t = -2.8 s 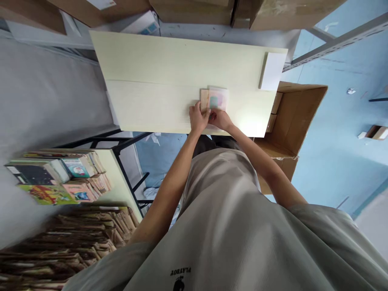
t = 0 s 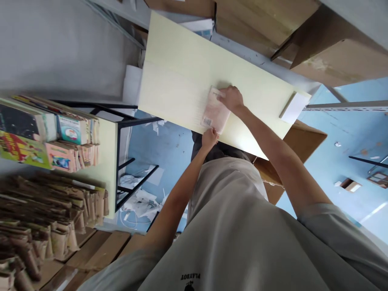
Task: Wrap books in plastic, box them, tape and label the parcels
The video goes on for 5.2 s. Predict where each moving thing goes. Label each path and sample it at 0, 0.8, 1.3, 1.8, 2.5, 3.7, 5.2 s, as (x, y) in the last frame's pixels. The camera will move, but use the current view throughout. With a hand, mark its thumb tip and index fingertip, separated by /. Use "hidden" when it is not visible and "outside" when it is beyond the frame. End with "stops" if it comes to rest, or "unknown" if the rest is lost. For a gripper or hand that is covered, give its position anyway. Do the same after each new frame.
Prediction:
yellow and black utility knife: hidden outside outside (372, 94) (225, 123) (204, 100) (198, 123)
left hand: (215, 129)/(218, 135) (208, 118)/(210, 114) outside (235, 105)/(240, 97) (200, 108)/(204, 101) (201, 103)/(210, 96) (203, 105)/(209, 96)
right hand: (215, 97)/(218, 94) (250, 123)/(245, 113) outside (333, 102)/(358, 82) (216, 130)/(223, 123) (201, 100)/(212, 96) (199, 133)/(202, 118)

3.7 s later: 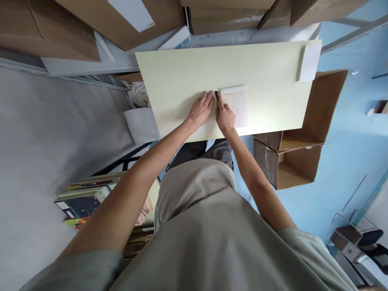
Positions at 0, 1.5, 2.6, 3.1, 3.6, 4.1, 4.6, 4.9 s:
pink book in translucent plastic wrap: (234, 106) (234, 106) (234, 106) (234, 106) (234, 106) (238, 105) (247, 106) (256, 104)
yellow and black utility knife: (217, 102) (222, 127) (264, 130) outside outside outside stops
left hand: (215, 107)/(218, 96) (216, 107)/(216, 96) (217, 106)/(219, 90) outside (236, 108)/(236, 100) (233, 118)/(227, 112) unknown
right hand: (213, 104)/(218, 94) (225, 135)/(220, 120) (258, 137)/(261, 116) outside outside (250, 108)/(247, 102) (247, 108)/(248, 110) (254, 106)/(254, 108)

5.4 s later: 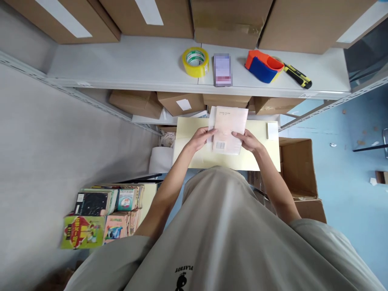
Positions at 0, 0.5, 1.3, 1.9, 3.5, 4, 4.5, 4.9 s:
pink book in translucent plastic wrap: (229, 130) (220, 131) (224, 128) (221, 128) (191, 134) (188, 131) stops
left hand: (217, 131)/(219, 133) (213, 131)/(210, 135) (210, 126)/(207, 121) (217, 135)/(209, 124) (185, 136)/(182, 135) (175, 138)/(174, 137) (154, 183)/(156, 181) (96, 262)/(133, 258)
right hand: (232, 133)/(228, 132) (227, 133)/(226, 131) (231, 126)/(228, 130) (227, 126)/(224, 132) unknown

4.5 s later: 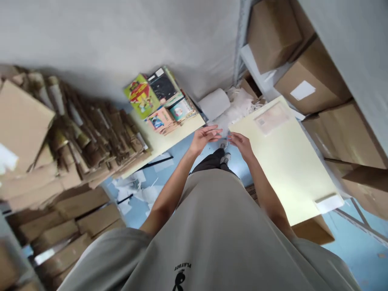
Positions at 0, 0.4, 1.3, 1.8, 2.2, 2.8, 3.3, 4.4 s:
small brown cardboard box: (21, 125) (21, 125) (1, 126) (109, 94) (253, 162) (301, 170) (301, 168) (289, 167)
left hand: (221, 131)/(218, 127) (151, 139)/(165, 160) (8, 222)/(64, 223) (68, 189)/(100, 197) (209, 142)/(212, 134) (296, 142)/(293, 135) (284, 149)/(288, 145) (276, 152)/(287, 148)
right hand: (230, 136)/(229, 134) (192, 152)/(196, 146) (5, 127)/(48, 125) (163, 150)/(183, 153) (262, 197)/(260, 198) (315, 202)/(306, 202) (325, 194)/(309, 188) (302, 182)/(309, 175)

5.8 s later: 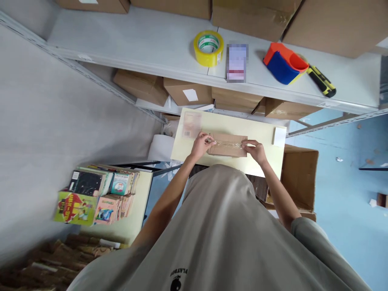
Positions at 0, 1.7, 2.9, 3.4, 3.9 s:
small brown cardboard box: (227, 145) (213, 144) (211, 141) (218, 144) (220, 142)
orange and blue tape dispenser: (285, 64) (224, 135) (222, 149) (221, 139) (217, 135)
left hand: (214, 143)/(213, 141) (218, 142)/(216, 137) (213, 140)/(212, 144) (208, 137)/(204, 145) (214, 137)/(211, 144)
right hand: (241, 145)/(242, 145) (222, 146)/(227, 140) (220, 153)/(235, 148) (218, 140)/(239, 140) (214, 136)/(234, 137)

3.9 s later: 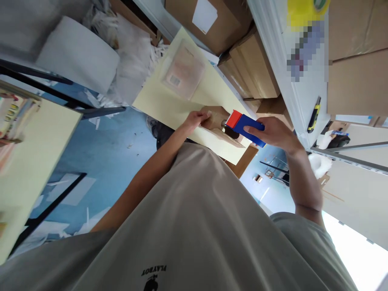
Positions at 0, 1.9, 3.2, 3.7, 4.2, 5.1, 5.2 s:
small brown cardboard box: (218, 123) (225, 132) (234, 136) (229, 136) (220, 133) (221, 128) (226, 130)
orange and blue tape dispenser: (245, 128) (248, 141) (257, 152) (253, 156) (251, 151) (247, 142) (255, 143)
left hand: (214, 113)/(207, 119) (220, 136)/(226, 128) (222, 139)/(234, 120) (219, 142)/(226, 118) (210, 141)/(214, 115) (211, 126)/(204, 123) (218, 125)/(214, 111)
right hand: (239, 126)/(254, 136) (243, 141)/(254, 147) (250, 150)/(253, 154) (248, 154)/(251, 159) unknown

